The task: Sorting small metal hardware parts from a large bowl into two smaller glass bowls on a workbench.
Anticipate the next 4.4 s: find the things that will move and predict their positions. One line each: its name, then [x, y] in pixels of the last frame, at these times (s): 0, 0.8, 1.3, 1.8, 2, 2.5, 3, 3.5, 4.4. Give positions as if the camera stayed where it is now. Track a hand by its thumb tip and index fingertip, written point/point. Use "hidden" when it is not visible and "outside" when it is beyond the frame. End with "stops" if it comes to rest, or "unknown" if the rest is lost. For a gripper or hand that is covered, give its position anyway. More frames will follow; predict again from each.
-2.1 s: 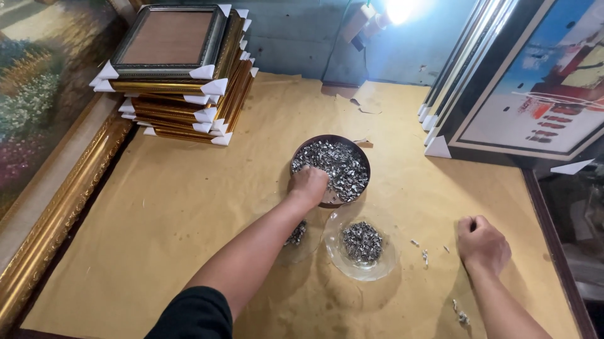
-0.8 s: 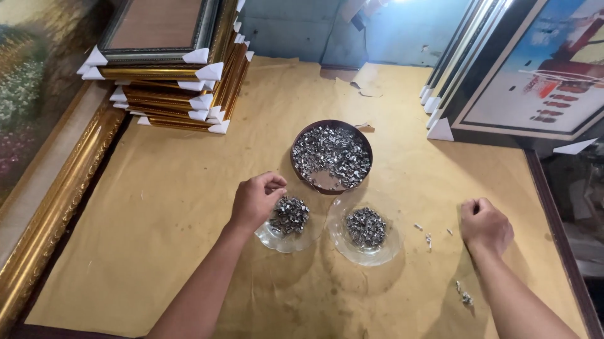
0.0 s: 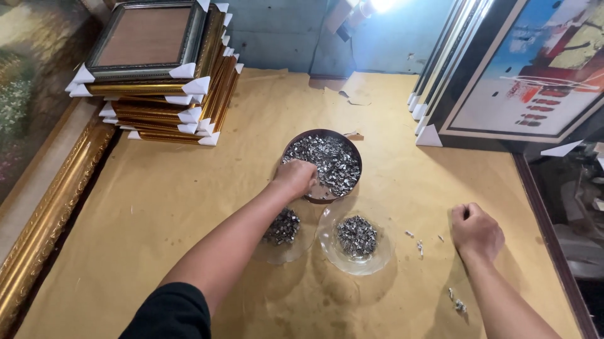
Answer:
left hand: [314, 181]/[313, 184] [320, 176]/[320, 183] [325, 186]/[326, 186] [315, 180]/[317, 183] [318, 182]/[318, 187] [322, 182]/[321, 188] [312, 173]/[316, 178] [318, 183]/[317, 187] [336, 187]/[339, 184]

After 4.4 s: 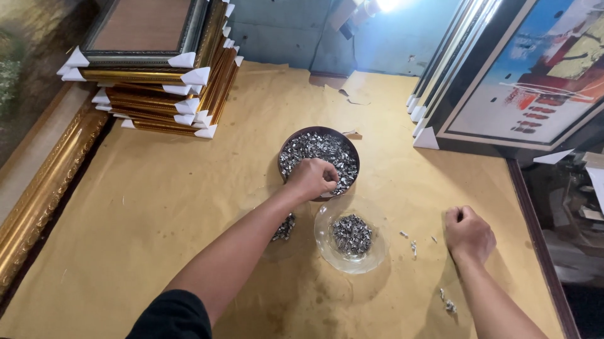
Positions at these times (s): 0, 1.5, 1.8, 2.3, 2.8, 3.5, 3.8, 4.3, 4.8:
left hand: [334, 185]/[337, 182] [312, 176]/[315, 175] [309, 171]/[317, 168] [318, 173]/[320, 173] [327, 173]/[324, 177] [321, 178]/[325, 177] [322, 172]/[320, 175] [287, 198]/[298, 184] [227, 209]/[232, 203]

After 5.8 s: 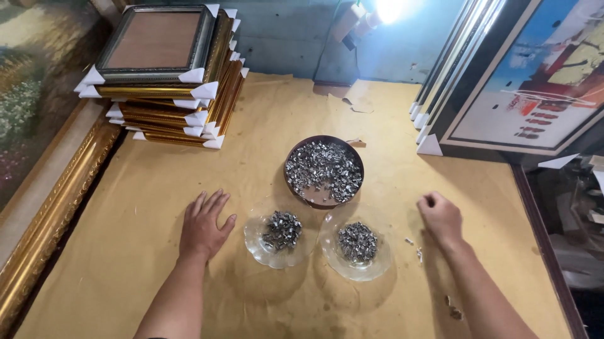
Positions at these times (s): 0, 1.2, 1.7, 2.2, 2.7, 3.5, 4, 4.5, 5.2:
right hand: [420, 201]/[421, 201] [325, 198]/[327, 196] [362, 210]/[353, 206] [338, 192]/[339, 192] [330, 197]/[330, 194] [323, 188]/[323, 183] [308, 188]/[308, 186] [315, 186]/[315, 184] [312, 188]/[313, 183]

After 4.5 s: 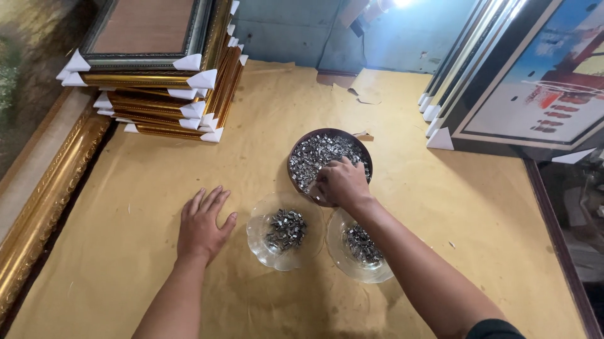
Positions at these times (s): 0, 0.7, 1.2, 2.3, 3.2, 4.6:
pinch of small metal hardware pieces: hidden hidden hidden [335, 179] [347, 197] [330, 211]
right hand: [321, 184]/[321, 181] [318, 186]/[319, 180] [338, 168]/[335, 174] [336, 180]/[333, 177] [359, 215]/[354, 190] [337, 215]/[333, 193]

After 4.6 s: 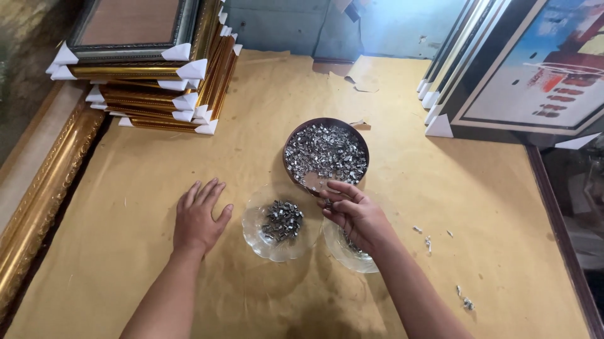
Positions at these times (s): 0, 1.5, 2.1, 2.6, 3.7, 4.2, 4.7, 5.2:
pinch of small metal hardware pieces: [327, 202] [296, 203] hidden hidden hidden hidden hidden hidden
right hand: [334, 205]/[330, 183] [304, 212]/[294, 194] [328, 186]/[326, 184] [342, 171]/[340, 169] [341, 181]/[339, 177] [338, 184]/[337, 180] [345, 158]/[344, 160] [348, 147]/[348, 155]

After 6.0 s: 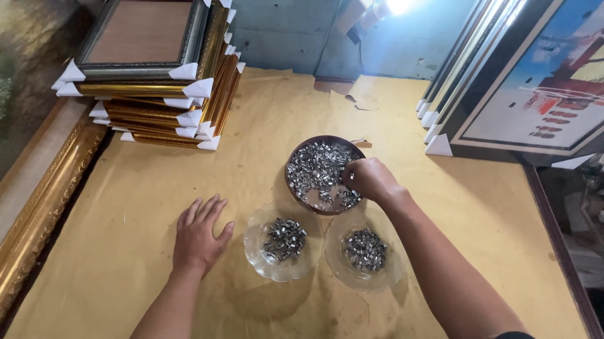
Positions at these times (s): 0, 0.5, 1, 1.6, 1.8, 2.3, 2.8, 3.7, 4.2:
small metal hardware piece: hidden hidden hidden hidden [333, 189] [362, 214] [390, 220] hidden hidden
right hand: [346, 180]/[344, 181] [336, 193]/[337, 190] [335, 192]/[334, 190] [331, 201]/[331, 196] [332, 192]/[334, 188] [381, 213]/[367, 215] [393, 223]/[393, 214] [337, 185]/[341, 183] [336, 181]/[331, 167]

